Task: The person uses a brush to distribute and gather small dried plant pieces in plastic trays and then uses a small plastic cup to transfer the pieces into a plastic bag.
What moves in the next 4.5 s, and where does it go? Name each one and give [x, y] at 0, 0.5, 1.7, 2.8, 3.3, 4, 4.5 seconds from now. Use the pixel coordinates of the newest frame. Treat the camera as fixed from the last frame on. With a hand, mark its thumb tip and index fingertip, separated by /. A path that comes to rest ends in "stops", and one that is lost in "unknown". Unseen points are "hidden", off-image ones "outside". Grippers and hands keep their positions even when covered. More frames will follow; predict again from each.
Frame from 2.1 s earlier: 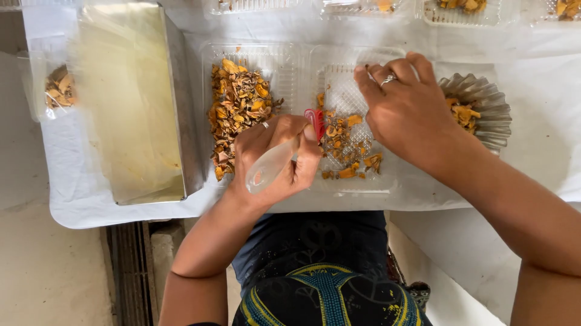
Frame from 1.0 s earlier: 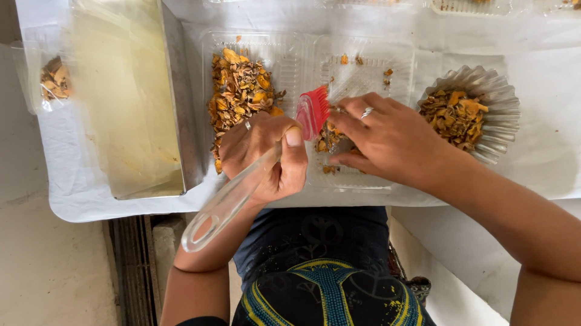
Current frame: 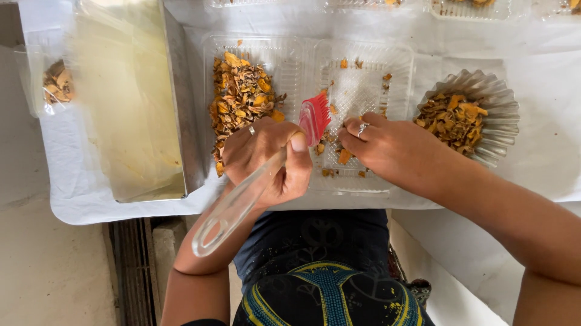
red silicone brush with clear handle: [272, 164] [272, 166] [275, 182] [280, 175] [273, 171] [254, 164] [257, 168]
pinch of dried orange plant pieces: [354, 139] [354, 145] [474, 122] hidden hidden hidden hidden
left hand: [295, 139]/[298, 143] [295, 139]/[302, 145] [305, 156]/[307, 154] [306, 147]/[305, 152] [299, 143]/[301, 146] [279, 134]/[280, 136] [280, 137]/[284, 139]
right hand: [371, 146]/[350, 139] [358, 143]/[348, 141] [491, 138]/[478, 111] [382, 153]/[350, 131] [347, 163]/[340, 120] [325, 154]/[329, 136] [349, 173]/[352, 117]

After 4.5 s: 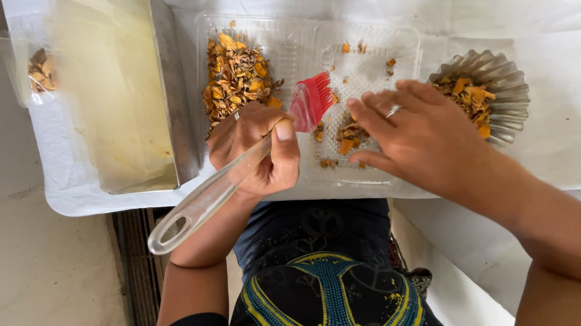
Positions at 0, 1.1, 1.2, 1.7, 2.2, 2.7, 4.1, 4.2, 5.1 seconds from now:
red silicone brush with clear handle: [254, 156] [293, 194] [300, 183] [293, 193] [286, 181] [258, 174] [269, 145] [268, 144] [282, 186]
pinch of dried orange plant pieces: [350, 136] [389, 95] [388, 98] [386, 107] [487, 96] hidden hidden hidden hidden
left hand: [278, 122]/[283, 125] [307, 205]/[315, 173] [322, 172]/[318, 168] [309, 193]/[314, 169] [316, 153]/[312, 154] [284, 142]/[292, 142] [285, 115]/[290, 127] [286, 115]/[291, 124] [314, 165]/[312, 170]
right hand: [350, 161]/[354, 102] [397, 109]/[385, 88] [393, 111]/[384, 90] [393, 115]/[384, 93] [503, 110]/[496, 80] [353, 152]/[350, 107] [367, 139]/[361, 126] [362, 151]/[353, 129] [404, 105]/[401, 89]

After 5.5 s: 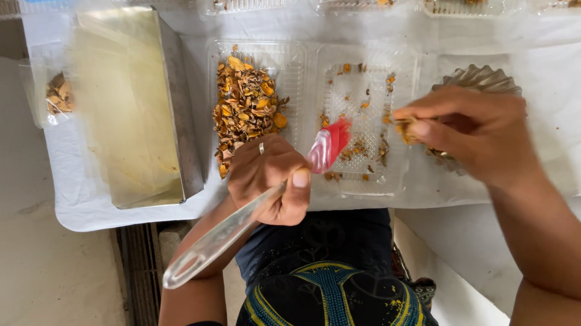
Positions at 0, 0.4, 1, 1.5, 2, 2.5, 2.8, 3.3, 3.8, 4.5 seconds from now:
red silicone brush with clear handle: [274, 193] [288, 189] [294, 164] [295, 161] [296, 165] [280, 185] [276, 198] [269, 192] [297, 171] [298, 169]
open clear clamshell tray of dried pieces: [309, 118] [309, 118] [309, 118] [309, 118] [309, 118] [309, 118] [309, 118] [309, 118] [313, 139] [314, 137]
pinch of dried orange plant pieces: [406, 129] [474, 114] hidden hidden hidden hidden hidden hidden hidden hidden
left hand: [302, 170]/[302, 173] [314, 164]/[310, 168] [309, 146]/[307, 150] [311, 144]/[307, 146] [310, 148]/[308, 151] [303, 162]/[309, 169] [301, 179]/[300, 175] [293, 167]/[298, 166] [314, 147]/[311, 149] [314, 149]/[316, 148]
right hand: [416, 126]/[407, 107] [481, 115]/[476, 105] [354, 118]/[339, 86] [362, 128]/[354, 126] [369, 129]/[356, 124] [348, 143]/[347, 145] [369, 133]/[383, 126] [468, 131]/[477, 103] [350, 165]/[377, 99] [371, 163]/[366, 161]

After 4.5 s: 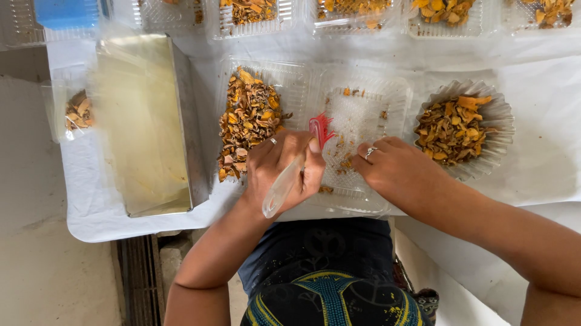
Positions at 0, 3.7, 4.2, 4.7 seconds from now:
red silicone brush with clear handle: [297, 164] [278, 208] [277, 206] [275, 203]
open clear clamshell tray of dried pieces: [310, 136] [310, 152] stops
left hand: [311, 144]/[313, 144] [300, 187]/[301, 183] [299, 183]/[301, 179] [298, 182]/[300, 178]

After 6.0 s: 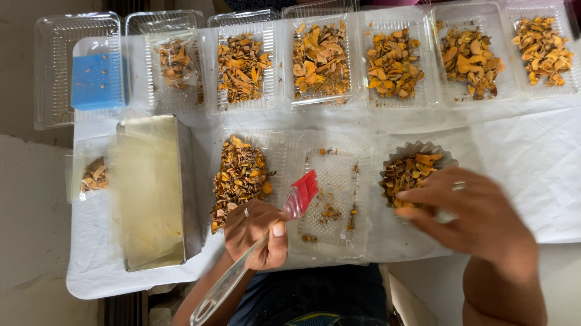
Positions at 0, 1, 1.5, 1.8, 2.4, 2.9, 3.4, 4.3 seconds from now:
right hand: [402, 215]/[403, 197] [334, 259]/[341, 246] [340, 261]/[346, 246] [335, 262]/[348, 247] stops

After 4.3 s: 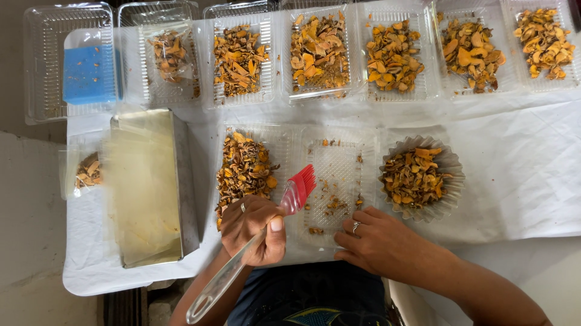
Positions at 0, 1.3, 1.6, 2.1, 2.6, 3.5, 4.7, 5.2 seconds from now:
right hand: [333, 256]/[344, 242] [434, 142]/[477, 48] [431, 77]/[455, 15] [432, 91]/[460, 32] [445, 82]/[475, 25] [381, 161]/[376, 86] [431, 141]/[432, 96] [427, 112]/[424, 85]

